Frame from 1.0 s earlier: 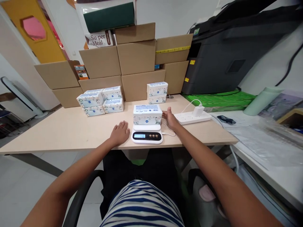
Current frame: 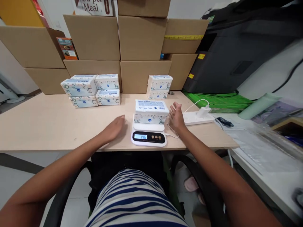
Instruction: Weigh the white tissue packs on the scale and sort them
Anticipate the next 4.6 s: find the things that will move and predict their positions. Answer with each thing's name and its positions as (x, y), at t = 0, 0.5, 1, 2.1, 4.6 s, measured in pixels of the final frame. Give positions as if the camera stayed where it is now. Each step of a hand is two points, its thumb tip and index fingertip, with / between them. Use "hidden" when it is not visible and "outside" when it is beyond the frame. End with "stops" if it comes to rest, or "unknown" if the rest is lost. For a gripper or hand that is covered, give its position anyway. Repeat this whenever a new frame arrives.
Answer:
white tissue pack: (151, 112) (151, 112) (163, 77) hidden hidden
white tissue pack: (108, 97) (108, 97) (108, 97) (105, 99) (143, 96)
left hand: (124, 117)/(125, 115) (116, 99)/(125, 97) (141, 68)/(145, 62) (115, 103)/(112, 93) (122, 100)/(129, 89)
right hand: (179, 105)/(172, 100) (192, 105)/(196, 99) (168, 81)/(175, 67) unknown

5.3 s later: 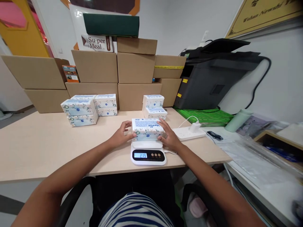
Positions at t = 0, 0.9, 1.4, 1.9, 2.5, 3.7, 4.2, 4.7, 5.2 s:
white tissue pack: (148, 129) (147, 128) (147, 128) (147, 128) (147, 128) (143, 114) (156, 100) (155, 105) (159, 106)
left hand: (137, 135)/(133, 123) (138, 135)/(132, 120) (132, 127)/(128, 117) (127, 123)/(129, 119) (131, 124)/(129, 120) (126, 120)/(125, 105) unknown
right hand: (156, 137)/(155, 122) (161, 134)/(163, 117) (162, 131)/(165, 116) (163, 131)/(167, 116) (166, 131)/(167, 116) (161, 111)/(153, 103) (163, 95)/(163, 91) (161, 107)/(159, 103) (148, 114)/(145, 106)

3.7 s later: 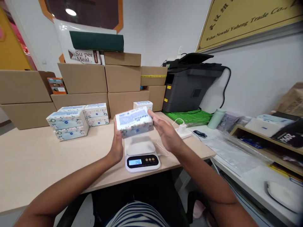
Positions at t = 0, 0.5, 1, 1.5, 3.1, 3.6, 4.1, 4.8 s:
white tissue pack: (134, 122) (145, 107) (145, 110) (149, 112) stops
white tissue pack: (67, 119) (67, 119) (67, 119) (67, 119) (67, 119) (104, 128) (142, 136) (139, 134)
right hand: (150, 117)/(143, 110) (152, 102)/(151, 98) (151, 113)/(149, 108) (140, 120)/(136, 113) (90, 110)/(90, 109) unknown

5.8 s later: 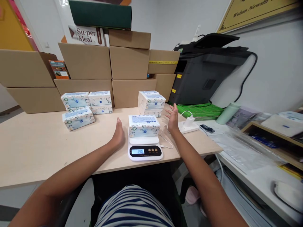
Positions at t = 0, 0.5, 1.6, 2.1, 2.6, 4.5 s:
white tissue pack: (144, 125) (144, 125) (144, 125) (155, 105) (154, 116) (156, 117)
left hand: (116, 119)/(118, 117) (118, 119)/(119, 117) (119, 117)/(116, 110) (144, 115)/(140, 92) unknown
right hand: (176, 108)/(174, 102) (176, 108)/(175, 102) (179, 119)/(168, 112) (158, 114)/(168, 96) (159, 120)/(157, 113) (94, 114)/(97, 115)

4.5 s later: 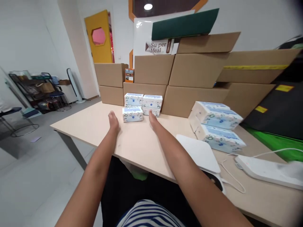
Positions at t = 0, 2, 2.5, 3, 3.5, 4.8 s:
white tissue pack: (133, 114) (203, 142) (206, 140) stops
left hand: (112, 107)/(115, 109) (183, 138)/(184, 123) (180, 133)/(191, 129) (183, 140)/(182, 126) (182, 144)/(181, 133) (178, 136)/(181, 141)
right hand: (145, 109)/(146, 111) (226, 140)/(221, 139) (222, 143)/(220, 134) (218, 146)/(222, 138) stops

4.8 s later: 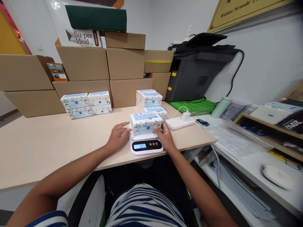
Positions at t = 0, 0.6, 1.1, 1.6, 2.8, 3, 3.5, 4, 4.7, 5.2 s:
left hand: (129, 129)/(133, 131) (129, 127)/(126, 138) (130, 127)/(124, 139) (128, 126)/(131, 133) (130, 127)/(132, 132) (130, 129)/(132, 131) (130, 128)/(131, 131) (130, 127)/(131, 130) (103, 115)/(106, 113) unknown
right hand: (153, 126)/(155, 119) (153, 127)/(154, 120) (157, 123)/(158, 119) (159, 122)/(158, 119) (164, 120)/(159, 121) (164, 121)/(158, 121) (163, 121)/(156, 122) (163, 121)/(157, 121) (185, 118)/(194, 116) (230, 122)/(248, 125)

